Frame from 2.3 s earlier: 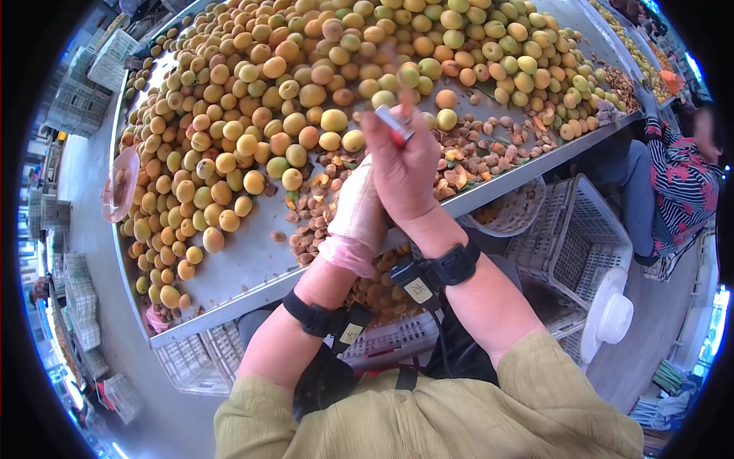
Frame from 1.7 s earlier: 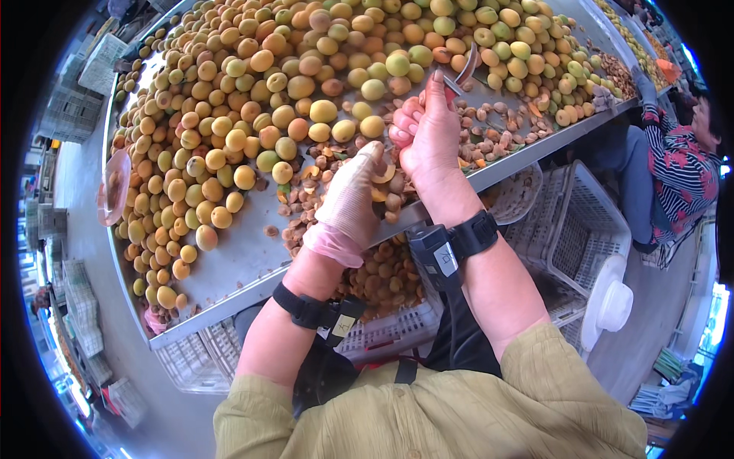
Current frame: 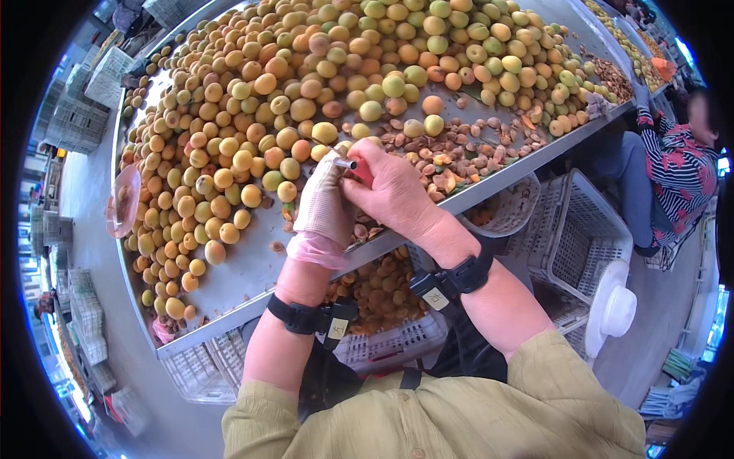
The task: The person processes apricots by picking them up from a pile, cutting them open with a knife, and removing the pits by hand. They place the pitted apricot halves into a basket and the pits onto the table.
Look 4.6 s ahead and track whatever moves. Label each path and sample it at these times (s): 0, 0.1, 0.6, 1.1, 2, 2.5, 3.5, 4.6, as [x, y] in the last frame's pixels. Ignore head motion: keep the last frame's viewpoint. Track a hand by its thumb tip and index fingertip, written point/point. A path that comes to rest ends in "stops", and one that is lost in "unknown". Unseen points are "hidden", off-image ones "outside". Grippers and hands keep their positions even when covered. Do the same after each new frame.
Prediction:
red-handled curved knife: [349, 165] [350, 163] [432, 112] [400, 126] [510, 99] [474, 113] [410, 151] [405, 165]
yellow apricot: [342, 150] [344, 150] [263, 166] [285, 173] hidden hidden hidden hidden
orange apricot: [432, 106] [432, 106] [432, 106] [432, 106] [432, 106] [432, 106] [386, 166] [336, 149]
left hand: [333, 151]/[351, 147] [335, 148]/[352, 148] [247, 146]/[253, 138] [262, 147]/[278, 146] [435, 282]/[440, 274] [442, 310]/[441, 280] [381, 168]/[376, 139] [343, 153]/[332, 133]
right hand: [343, 183]/[354, 159] [352, 164]/[362, 154] [411, 119]/[413, 127] [390, 132]/[401, 136] [481, 97]/[483, 105] [460, 123]/[464, 123] [391, 174]/[386, 140] [386, 173]/[405, 184]

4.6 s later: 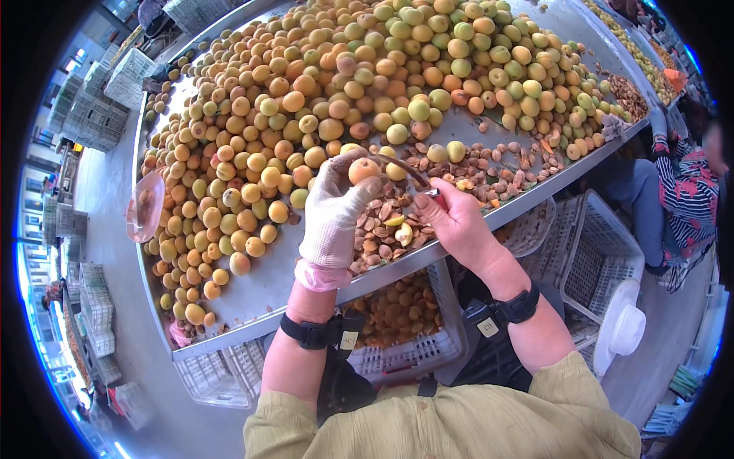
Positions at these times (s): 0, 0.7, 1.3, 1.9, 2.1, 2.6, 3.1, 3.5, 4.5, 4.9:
red-handled curved knife: [430, 190] [419, 200] [403, 200] [388, 201] [393, 207] [378, 203] [366, 199] [355, 198] [384, 177] [398, 169]
orange apricot: [365, 172] [364, 175] [367, 178] [370, 185] [372, 180] [360, 186] [351, 180] [287, 169] [363, 192] [383, 195]
left hand: [373, 179]/[361, 156] [382, 181]/[369, 151] [377, 186]/[370, 158] [373, 186]/[379, 169] [365, 185]/[374, 170] [354, 187]/[364, 179] [345, 178]/[362, 165] [286, 172]/[311, 154] [363, 183]/[373, 185] [374, 183]/[374, 183]
right hand: [413, 199]/[429, 209] [404, 211]/[419, 212] [385, 215]/[397, 206] [383, 215]/[396, 205] [384, 211]/[394, 205] [372, 214]/[382, 207] [363, 215]/[377, 209] [349, 209]/[353, 210] [374, 185]/[381, 186] [395, 181]/[387, 188]

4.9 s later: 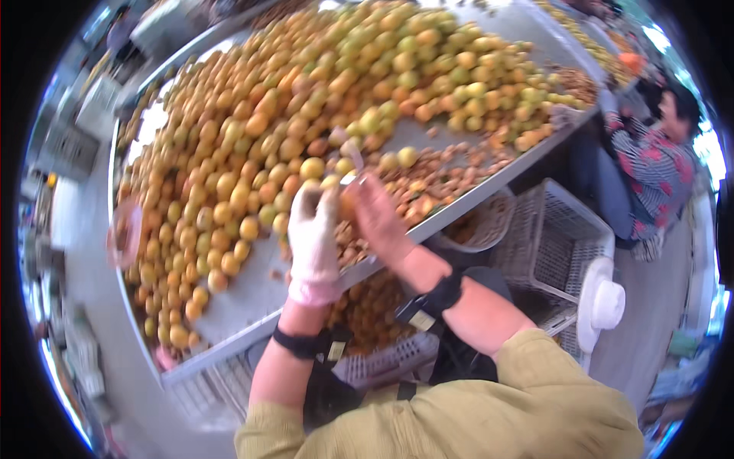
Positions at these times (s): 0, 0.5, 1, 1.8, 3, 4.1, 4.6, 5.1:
red-handled curved knife: [352, 178] [333, 192] [334, 185] [394, 152] [372, 174] [400, 142] [385, 143] [425, 141]
orange apricot: [342, 203] hidden hidden [323, 199] [339, 208] [349, 223] [345, 218] [359, 222]
left hand: [331, 191]/[332, 192] [304, 187]/[316, 191] [343, 199]/[335, 217] [311, 191]/[322, 182] [354, 226]/[349, 201] [352, 219]/[354, 204] [338, 204]/[350, 187] [345, 196]/[364, 190]
right hand: [350, 188]/[345, 196] [324, 200]/[332, 204] [340, 203]/[327, 219] [373, 170]/[371, 154] [366, 184]/[377, 175] [392, 140]/[386, 157] [368, 136]/[363, 160] [413, 123]/[402, 169]

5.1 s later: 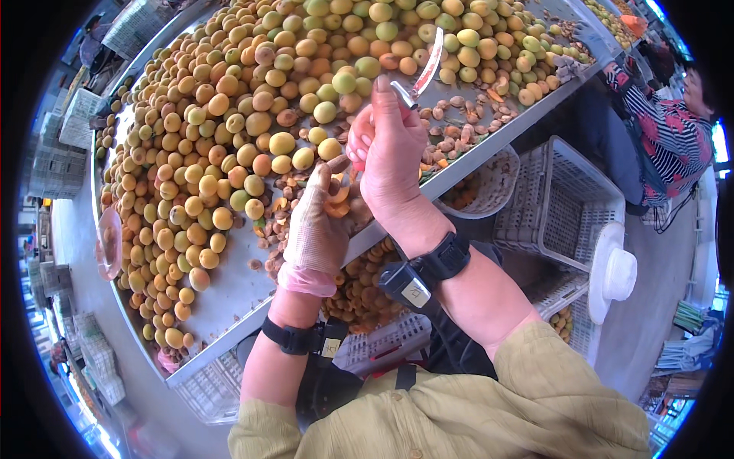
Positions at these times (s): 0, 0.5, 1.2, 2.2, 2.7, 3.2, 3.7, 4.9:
red-handled curved knife: [405, 95] [354, 105] [388, 130] [335, 146] [394, 103] [380, 108] [433, 90] [427, 104]
orange apricot: [337, 199] hidden hidden hidden [340, 216] [359, 316] hidden hidden
left hand: [317, 170]/[342, 161] [319, 180]/[332, 169] [335, 181]/[345, 177] [327, 192]/[340, 196] [273, 188]/[357, 184] [352, 300]/[357, 306] [284, 257]/[283, 240] [313, 76]/[311, 69]
right hand: [387, 74]/[379, 132] [340, 96]/[329, 117] [387, 112]/[366, 132] [326, 159]/[334, 155] [369, 109]/[373, 126] [355, 125]/[362, 130] [407, 98]/[413, 113] [401, 103]/[405, 118]

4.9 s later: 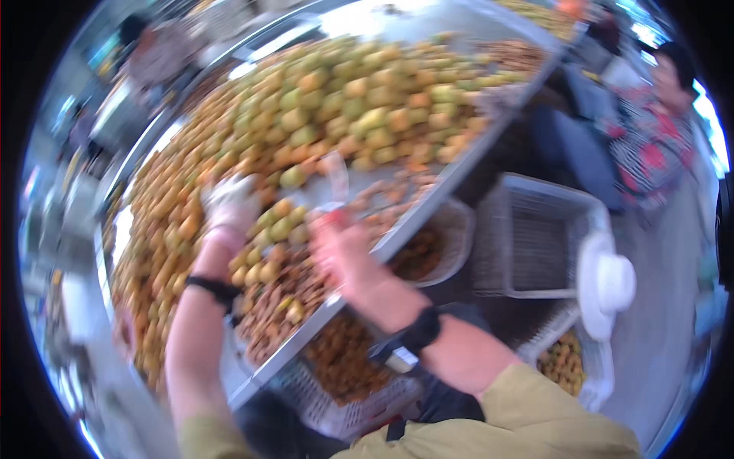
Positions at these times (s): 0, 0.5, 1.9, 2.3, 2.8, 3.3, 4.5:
red-handled curved knife: [333, 209] [326, 210] [279, 281] [270, 291] [269, 290] [270, 288] [269, 297]
left hand: [255, 193]/[253, 185] [253, 194]/[260, 180] [241, 304]/[223, 275] [220, 307]/[215, 275] [222, 300]/[225, 271] [219, 294]/[226, 271] [206, 292]/[225, 274]
right hand: [309, 216]/[316, 227] [307, 216]/[315, 230] [266, 296]/[296, 294] [259, 305]/[273, 294] [253, 306]/[276, 303] [257, 301]/[273, 302] [261, 313]/[271, 299]

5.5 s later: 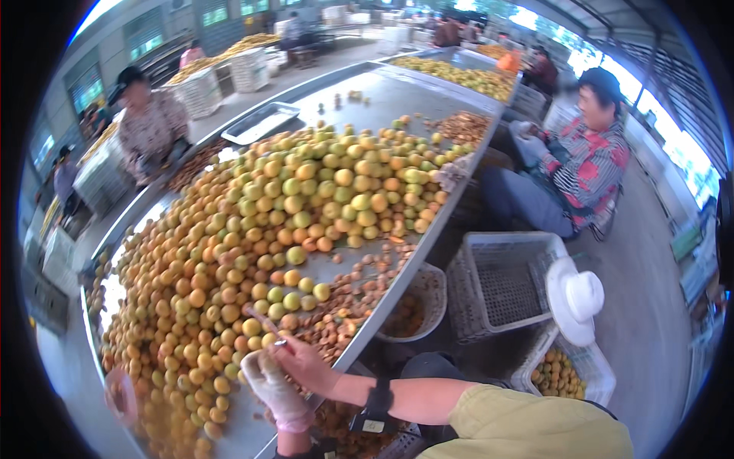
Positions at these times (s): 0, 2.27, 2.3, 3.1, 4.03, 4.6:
red-handled curved knife: [279, 343] [280, 330] [280, 330] [293, 309] [296, 304] [315, 288]
yellow-orange apricot: [266, 357] [274, 351] [273, 354] [268, 349] [276, 356] [291, 352]
left hand: [262, 353]/[269, 358] [263, 350]/[271, 333] [265, 351]/[268, 333] [275, 352]/[265, 333] [258, 347]/[269, 340] [296, 352]/[291, 337]
right hand: [270, 350]/[270, 347] [273, 342]/[272, 329] [273, 342]/[270, 329] [276, 324]/[284, 317] [280, 314]/[284, 322] [298, 283]/[304, 313]

